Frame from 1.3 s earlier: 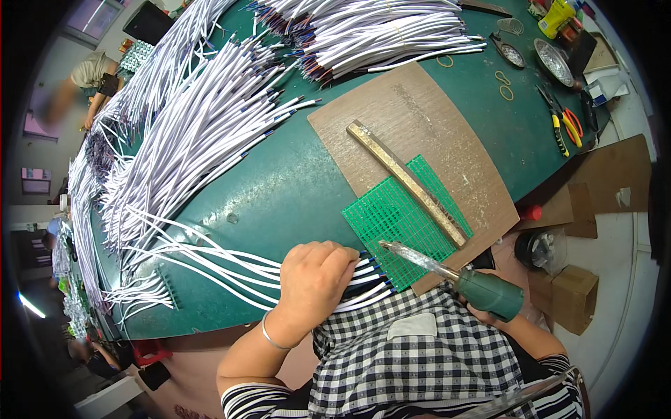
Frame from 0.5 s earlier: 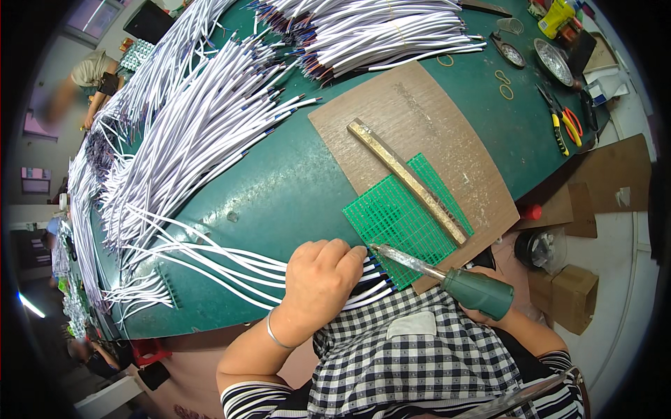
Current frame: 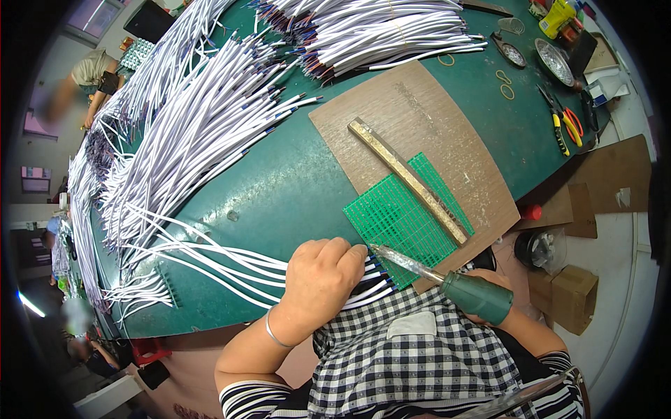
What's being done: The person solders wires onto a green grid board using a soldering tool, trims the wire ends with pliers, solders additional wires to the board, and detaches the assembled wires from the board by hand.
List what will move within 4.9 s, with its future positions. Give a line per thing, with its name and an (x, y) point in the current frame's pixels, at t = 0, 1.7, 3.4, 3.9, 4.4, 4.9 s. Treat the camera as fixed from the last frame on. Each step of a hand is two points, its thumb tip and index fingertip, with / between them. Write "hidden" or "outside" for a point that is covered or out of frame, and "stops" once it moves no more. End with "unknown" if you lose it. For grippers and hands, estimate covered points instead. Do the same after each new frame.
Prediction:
green soldering gun: (465, 289) hidden (470, 286) (469, 286) (484, 278) (495, 275)
white wire: (246, 252) (264, 253) hidden hidden hidden hidden
white wire: hidden (209, 209) (243, 252) (245, 253) (242, 254) hidden
left hand: (357, 263)/(359, 255) (297, 175)/(295, 171) (352, 260)/(356, 251) (353, 260)/(357, 251) (352, 260)/(355, 251) (311, 217)/(312, 208)

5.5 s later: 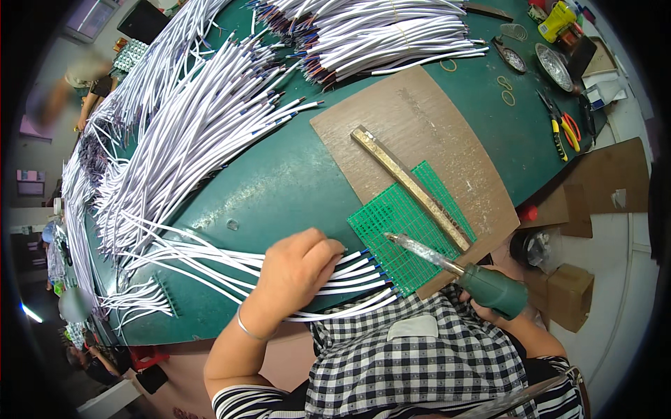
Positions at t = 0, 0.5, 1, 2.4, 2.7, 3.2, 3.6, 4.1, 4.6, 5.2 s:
left hand: (329, 255)/(328, 247) (350, 260)/(353, 253) (348, 261)/(355, 253) (346, 267)/(359, 252) unknown

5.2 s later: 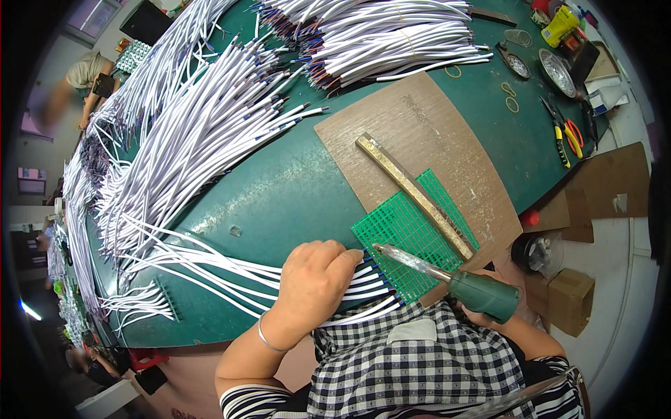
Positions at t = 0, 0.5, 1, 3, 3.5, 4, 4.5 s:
green soldering gun: (472, 289) (466, 290) (463, 294) (522, 255) (503, 277) (482, 283) (475, 284)
right hand: (453, 309)/(452, 287) (449, 311)/(453, 281) (447, 322)/(453, 283) (506, 275)/(497, 248) (487, 297)/(472, 271) (465, 300)/(464, 279) (457, 311)/(456, 283)

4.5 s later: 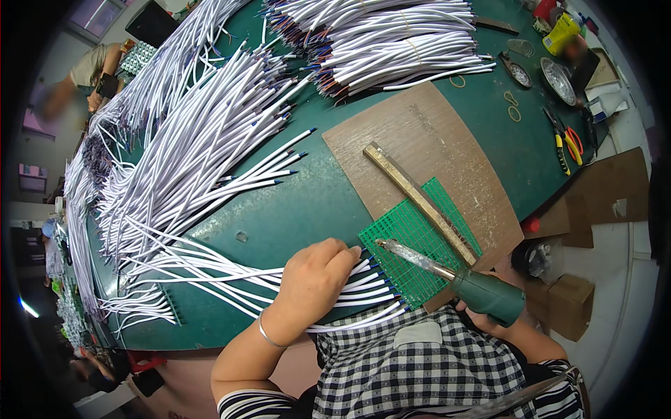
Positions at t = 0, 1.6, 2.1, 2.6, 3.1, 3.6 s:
green soldering gun: (478, 290) (467, 292) (508, 277) (523, 305) (515, 285) (490, 281)
white wire: hidden hidden hidden (199, 212) (229, 232) (235, 236)
right hand: (461, 317)/(460, 289) (454, 319)/(461, 279) (483, 303)/(485, 276) (500, 325)/(505, 295) (501, 307)/(493, 279) (473, 302)/(466, 275)

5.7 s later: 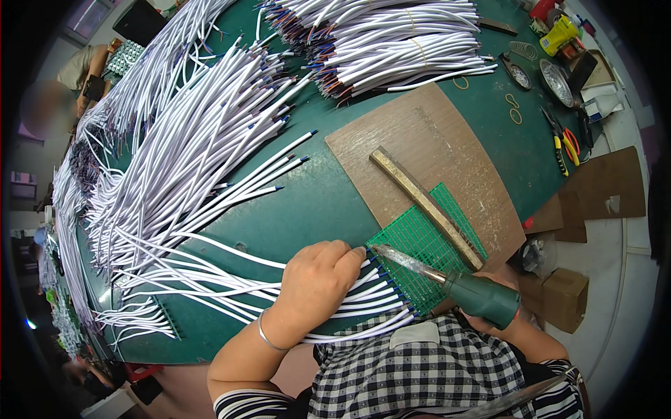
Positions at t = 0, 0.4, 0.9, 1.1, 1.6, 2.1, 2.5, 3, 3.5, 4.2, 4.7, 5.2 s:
green soldering gun: (471, 292) (478, 294) (597, 155) (564, 123) (538, 99) (542, 110) stops
brass bar: (429, 206) (429, 206) (429, 206) (429, 206) (429, 206) (434, 207) (459, 171) (463, 177) stops
yellow and black pliers: (559, 140) (559, 140) (559, 140) (559, 140) (559, 140) (559, 140) (559, 140) (559, 140) (564, 146) (604, 200) (490, 308) (486, 302)
white wire: (241, 253) (239, 254) (232, 255) (231, 257) (224, 255) (224, 258) (224, 257) (237, 248) (237, 248) (269, 249) (258, 252) (264, 246)
left hand: (353, 265)/(357, 257) (353, 265)/(356, 258) (349, 259)/(351, 255) (351, 258)/(353, 254) (352, 256)/(354, 250) (354, 254)/(357, 247) (348, 252)/(349, 246) (343, 251)/(343, 245) (352, 248)/(348, 246) (390, 237)/(385, 211) (390, 230)/(375, 231) (388, 227)/(376, 229)
right hand: (459, 320)/(463, 280) (461, 315)/(465, 283) (598, 180)/(587, 160) (581, 119)/(568, 112) (554, 114)/(546, 113) (420, 210)/(423, 186) (441, 174)/(448, 162) (572, 148)/(576, 142) (548, 160)/(564, 132) (596, 204)/(593, 193) (480, 321)/(474, 296) (474, 317)/(469, 295)

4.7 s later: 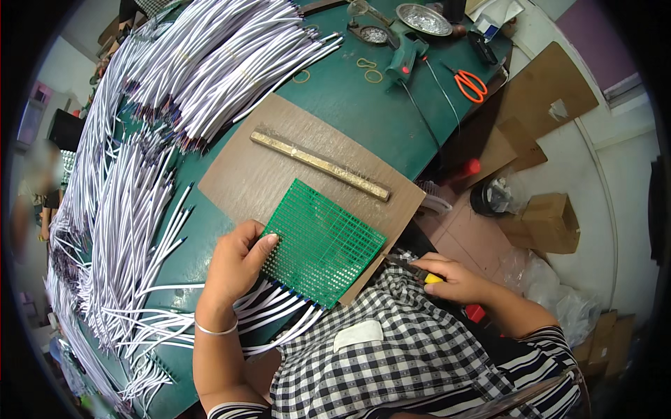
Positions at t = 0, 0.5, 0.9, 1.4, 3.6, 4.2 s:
yellow and black pliers: (421, 273) (415, 270) (414, 270) (409, 266) (406, 271) (399, 269)
right hand: (425, 289)/(410, 265) (416, 287)/(404, 266) (414, 285)/(403, 263) (409, 279)/(395, 260) (406, 284)/(397, 264) (394, 278)/(383, 263)

